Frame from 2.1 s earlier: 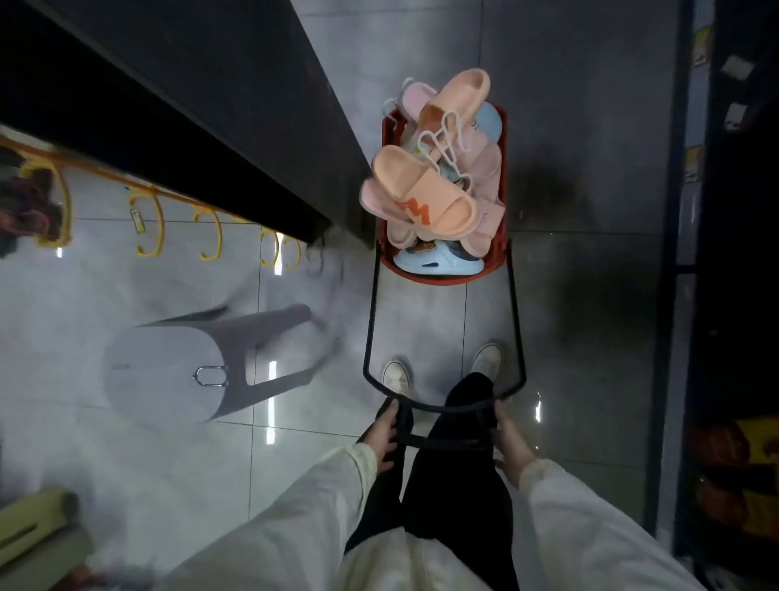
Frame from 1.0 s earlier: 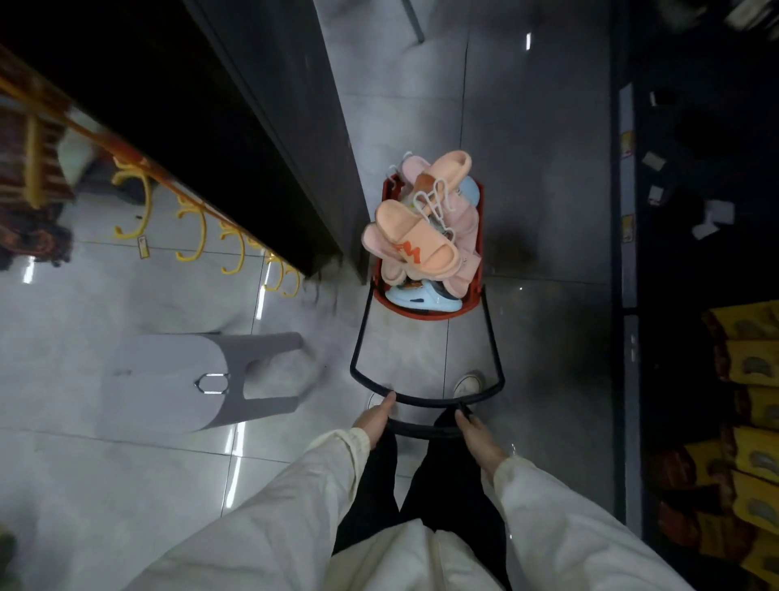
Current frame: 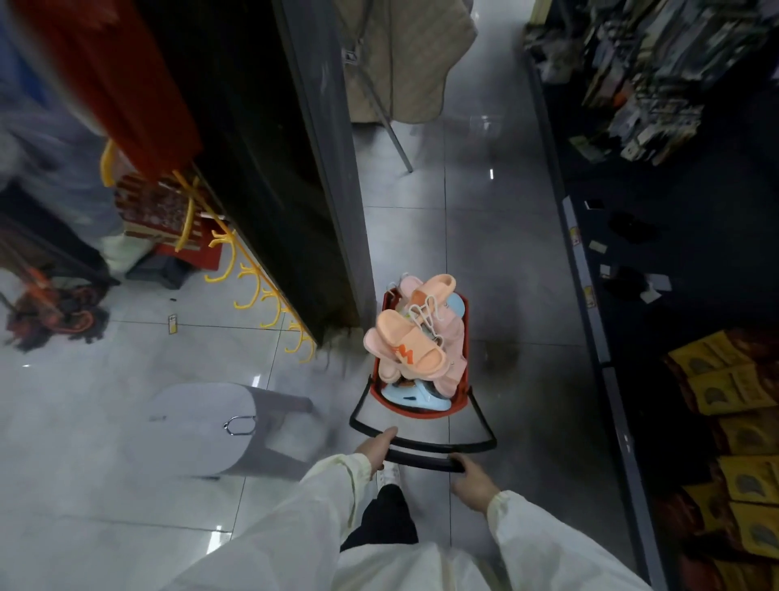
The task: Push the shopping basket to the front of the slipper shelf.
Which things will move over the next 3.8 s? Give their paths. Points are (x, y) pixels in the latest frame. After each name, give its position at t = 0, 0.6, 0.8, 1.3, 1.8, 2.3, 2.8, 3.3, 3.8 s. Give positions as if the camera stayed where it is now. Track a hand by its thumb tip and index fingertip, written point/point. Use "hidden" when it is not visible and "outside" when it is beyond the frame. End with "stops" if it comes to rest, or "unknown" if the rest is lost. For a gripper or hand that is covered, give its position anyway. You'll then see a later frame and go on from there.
red shopping basket with black handle: (420, 357) (433, 448) (437, 478) (435, 535) outside outside outside outside outside
peach slipper with orange M: (410, 342) (419, 430) (422, 459) (421, 515) outside outside outside outside outside
peach slipper with orange M: (431, 295) (438, 375) (440, 401) (436, 452) (431, 563) outside outside outside outside
white plastic slipper hanger: (425, 317) (432, 399) (434, 426) (431, 477) (426, 589) outside outside outside outside
left hand: (394, 429)/(386, 441) (419, 545)/(411, 540) (424, 585)/(415, 579) outside outside outside outside outside outside
right hand: (459, 486)/(449, 457) (481, 578)/(465, 549) outside/(472, 580) outside outside outside outside outside outside

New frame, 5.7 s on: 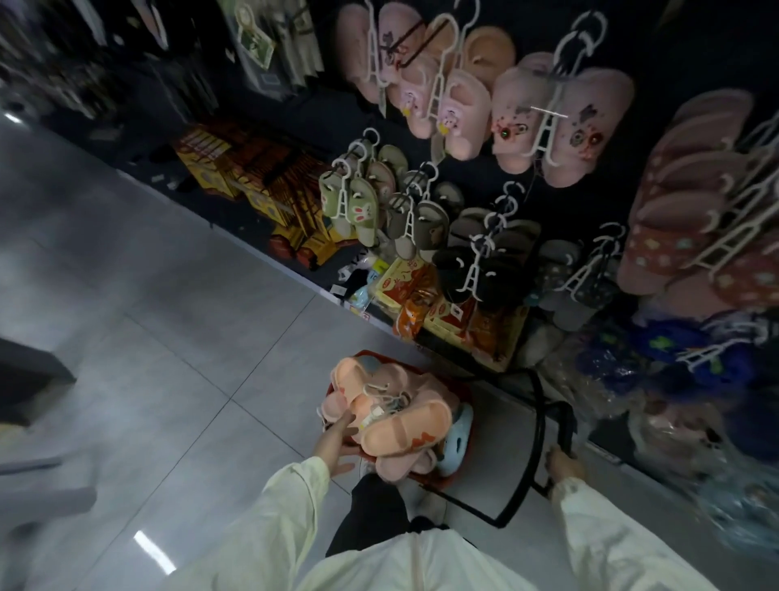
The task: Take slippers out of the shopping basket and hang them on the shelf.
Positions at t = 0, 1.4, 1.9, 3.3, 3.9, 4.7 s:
peach slipper with orange M: (405, 430) (395, 393) (408, 401) (409, 402) (405, 405) (411, 407)
peach slipper with orange M: (357, 388) (354, 353) (361, 353) (371, 368) (366, 378) (366, 379)
white plastic slipper hanger: (387, 402) (377, 366) (388, 366) (417, 362) (431, 369) (420, 361)
left hand: (354, 411)/(359, 422) (342, 326)/(344, 341) (347, 360)/(344, 358) (376, 387)/(381, 350) (373, 393)/(382, 358) (373, 390)/(386, 356)

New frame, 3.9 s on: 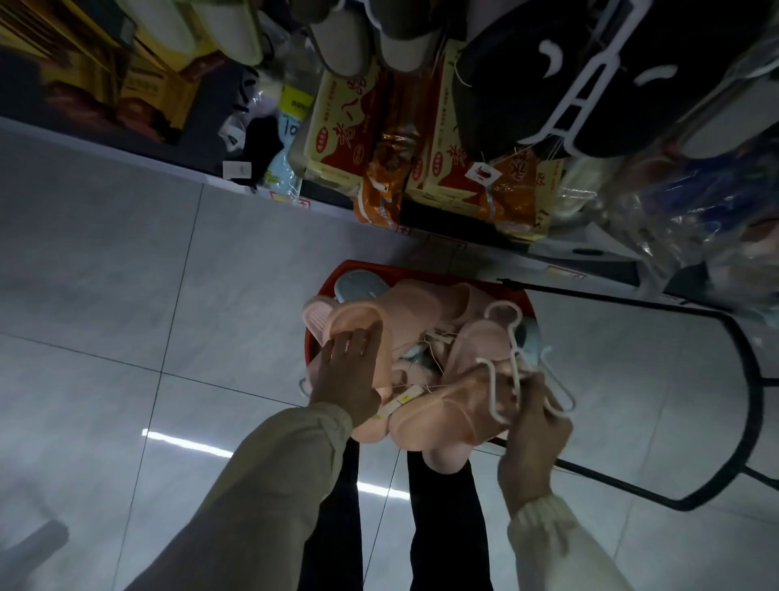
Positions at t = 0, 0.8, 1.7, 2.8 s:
white plastic slipper hanger: (517, 369) (484, 355) hidden hidden
right hand: (535, 371)/(514, 371) (500, 359)/(480, 376) unknown

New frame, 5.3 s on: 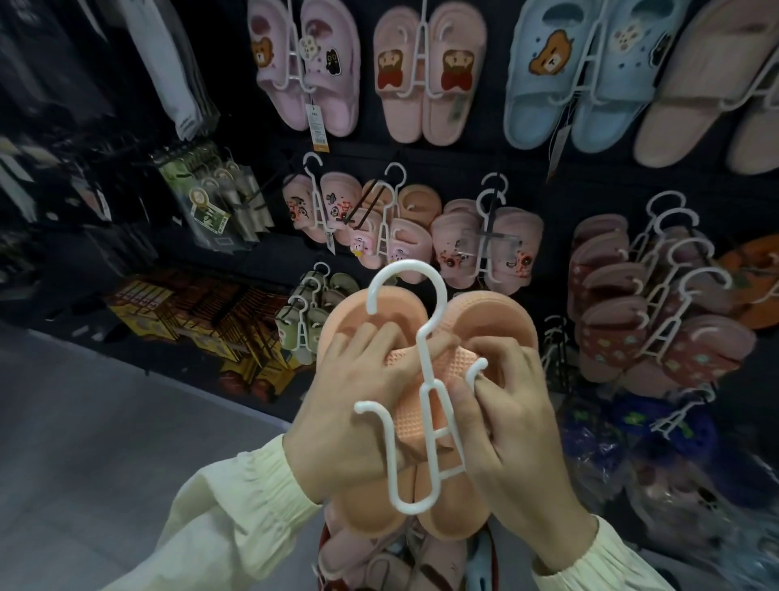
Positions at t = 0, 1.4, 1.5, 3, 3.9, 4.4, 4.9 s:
peach slipper with orange M: (475, 412) (494, 428) (496, 424) (300, 341) (231, 405) (296, 368) (316, 321)
peach slipper with orange M: (370, 409) (394, 435) (393, 430) (204, 398) (168, 391) (235, 357) (245, 308)
white plastic slipper hanger: (431, 396) (463, 380) (459, 378) (264, 381) (215, 377) (270, 361) (287, 310)
left hand: (434, 432)/(438, 339) (440, 475)/(433, 353) (440, 475)/(432, 354) (226, 452)/(255, 364) (192, 444)/(214, 361) (258, 410)/(272, 342) (260, 362)/(275, 294)
right hand: (461, 375)/(446, 397) (490, 361)/(486, 416) (487, 360)/(483, 417) (326, 296)/(308, 273) (229, 383)/(214, 374) (284, 376)/(274, 359) (336, 283)/(348, 250)

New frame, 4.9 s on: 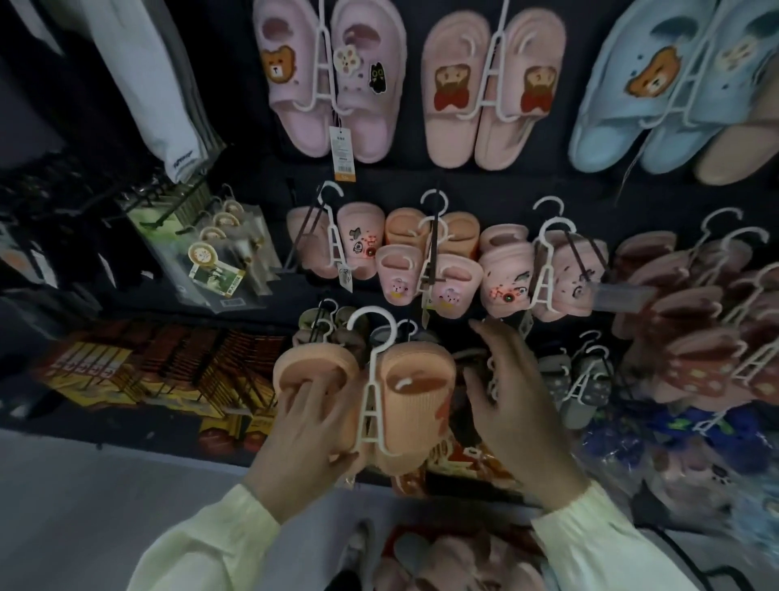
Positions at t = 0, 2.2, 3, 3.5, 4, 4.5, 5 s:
peach slipper with orange M: (414, 402) hidden (372, 349) (362, 373) (362, 387) (363, 402) (279, 382)
peach slipper with orange M: (318, 398) hidden (297, 339) (284, 365) (280, 376) (275, 389) (171, 387)
white plastic slipper hanger: (371, 392) hidden (339, 336) (325, 358) (322, 371) (318, 385) (225, 377)
pair of small pink cartoon slippers on a hanger: (427, 280) hidden (429, 290) (425, 299) (426, 321) (427, 346) (328, 327)

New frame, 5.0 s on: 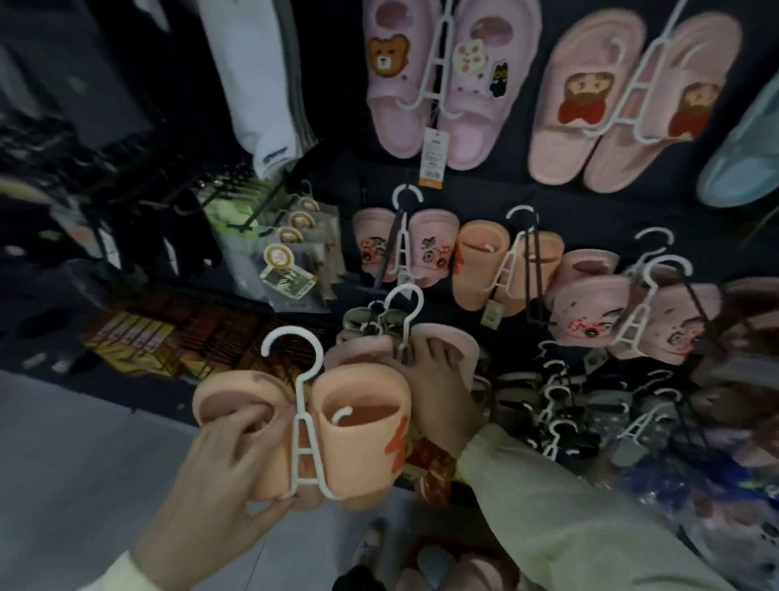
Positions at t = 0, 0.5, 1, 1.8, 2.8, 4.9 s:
peach slipper with orange M: (362, 433) (317, 425) (326, 416) (358, 399) (515, 407) hidden
peach slipper with orange M: (247, 433) (199, 444) (214, 433) (250, 407) (430, 381) hidden
white plastic slipper hanger: (303, 423) (258, 426) (270, 415) (299, 393) (479, 382) hidden
pair of small pink cartoon slippers on a hanger: (403, 362) (386, 345) (384, 336) (380, 317) (372, 322) (372, 322)
left hand: (303, 483)/(294, 403) (259, 494)/(243, 410) (273, 479)/(255, 398) (300, 454)/(288, 377) (446, 436)/(471, 365) unknown
right hand: (383, 378)/(374, 353) (374, 366)/(359, 334) (368, 339)/(358, 313) (371, 341)/(360, 310) (484, 429)/(494, 370) unknown

